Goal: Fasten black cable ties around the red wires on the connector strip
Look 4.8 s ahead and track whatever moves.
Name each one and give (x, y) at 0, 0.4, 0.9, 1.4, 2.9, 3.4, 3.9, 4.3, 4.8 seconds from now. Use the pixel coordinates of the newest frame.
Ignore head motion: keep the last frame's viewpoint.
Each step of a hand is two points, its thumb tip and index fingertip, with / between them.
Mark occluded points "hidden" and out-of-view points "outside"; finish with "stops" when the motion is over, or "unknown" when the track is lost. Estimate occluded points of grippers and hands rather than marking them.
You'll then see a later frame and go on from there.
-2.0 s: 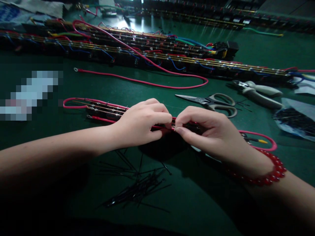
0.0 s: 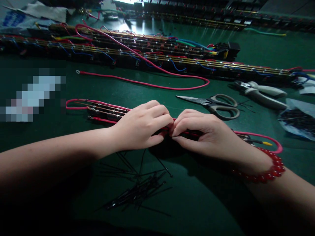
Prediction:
black connector strip with looped red wires: (170, 128) (171, 129) (171, 129) (171, 128) (170, 128) (170, 128) (167, 125) (166, 124) (165, 121)
grey-handled scissors: (210, 104) (210, 104) (210, 104) (210, 104) hidden hidden (253, 152) (241, 153) (234, 149)
black cable tie: (171, 132) (170, 133) (171, 133) (189, 134) (186, 136) (186, 136) (186, 136) (186, 136) hidden
left hand: (164, 129)/(167, 126) (165, 127)/(168, 126) (164, 127)/(167, 125) (169, 132)/(168, 125) (168, 129)/(168, 122) (169, 126)/(169, 123) (165, 121)/(164, 119) stops
right hand: (174, 137)/(173, 140) (173, 139)/(172, 143) (174, 139)/(173, 143) (189, 109)/(192, 111) unknown

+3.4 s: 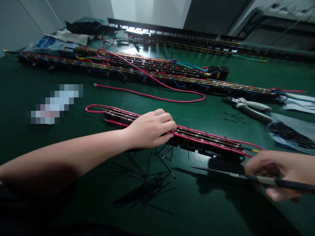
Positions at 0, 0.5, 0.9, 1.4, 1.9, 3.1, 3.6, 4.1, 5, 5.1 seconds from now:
black connector strip with looped red wires: (173, 134) (171, 132) (170, 131) (169, 129) (167, 129) stops
grey-handled scissors: hidden (245, 158) (234, 158) (229, 155) (225, 157) (206, 156) (203, 155) stops
left hand: (173, 133)/(172, 130) (169, 129)/(168, 127) (169, 129)/(169, 127) (169, 127)/(167, 125) (168, 127)/(166, 125) (158, 118)/(162, 118) (158, 118)/(162, 119) (163, 122)/(163, 119) (161, 129)/(162, 121) (161, 129)/(162, 121)

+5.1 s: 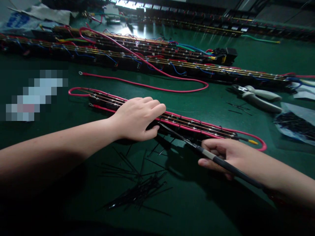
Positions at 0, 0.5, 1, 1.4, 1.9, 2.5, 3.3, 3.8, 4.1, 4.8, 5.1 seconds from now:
black connector strip with looped red wires: (163, 121) (163, 122) (162, 122) (162, 123) (167, 120) (166, 120) (166, 119) (167, 119) (171, 118) (181, 119) (181, 121)
grey-handled scissors: (203, 151) (201, 152) (207, 128) (210, 113) (202, 105) stops
left hand: (157, 124)/(159, 114) (157, 124)/(159, 114) (154, 120)/(158, 115) (157, 120)/(159, 114) (157, 121)/(161, 118) (161, 119)/(164, 116) (159, 119)/(166, 115) (162, 119)/(159, 105) (162, 118)/(153, 104) (163, 119)/(158, 108) (165, 123)/(159, 110)

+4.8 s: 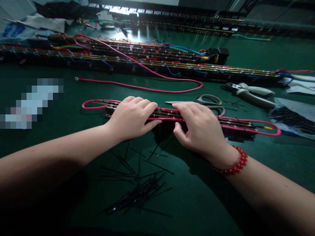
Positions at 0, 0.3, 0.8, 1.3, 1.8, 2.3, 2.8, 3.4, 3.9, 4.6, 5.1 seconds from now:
black connector strip with looped red wires: (177, 119) (177, 121) (179, 124) (185, 121) stops
left hand: (159, 120)/(154, 109) (162, 124)/(155, 111) (162, 127)/(156, 113) (157, 117)/(159, 117) (159, 117)/(156, 116) (159, 117)/(157, 116) (159, 116)/(160, 109) (158, 117)/(159, 108) (158, 119)/(159, 108) stops
right hand: (176, 122)/(172, 105) (167, 125)/(172, 112) (165, 125)/(174, 119) (170, 121)/(177, 115) stops

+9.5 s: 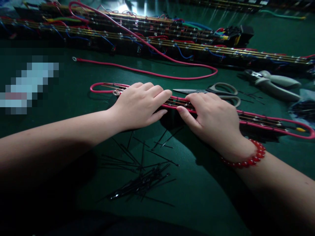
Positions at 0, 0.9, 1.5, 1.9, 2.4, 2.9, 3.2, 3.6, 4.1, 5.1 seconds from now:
black connector strip with looped red wires: (193, 110) (196, 111) (197, 111) (197, 112) (198, 112) (200, 111) (201, 110) (201, 110) (200, 110) (193, 114)
black cable tie: hidden hidden hidden (171, 145) (175, 138) (180, 130) (176, 126) (183, 125) (184, 119) (201, 103)
left hand: (165, 109)/(167, 95) (166, 112)/(173, 109) (167, 123)/(166, 127) (166, 135)/(170, 138) (168, 148)/(170, 155) (179, 127)/(177, 129) (177, 123)/(177, 124) (177, 129)/(181, 134) (171, 114)/(176, 105) (164, 110)/(172, 104)
right hand: (177, 106)/(185, 104) (177, 108)/(187, 105) (177, 106)/(185, 104) (177, 107)/(185, 105) (177, 107)/(185, 104) (179, 111)/(180, 105) (172, 127)/(171, 124) (175, 128)/(173, 129) (182, 120)/(182, 123) (192, 104)/(201, 100)

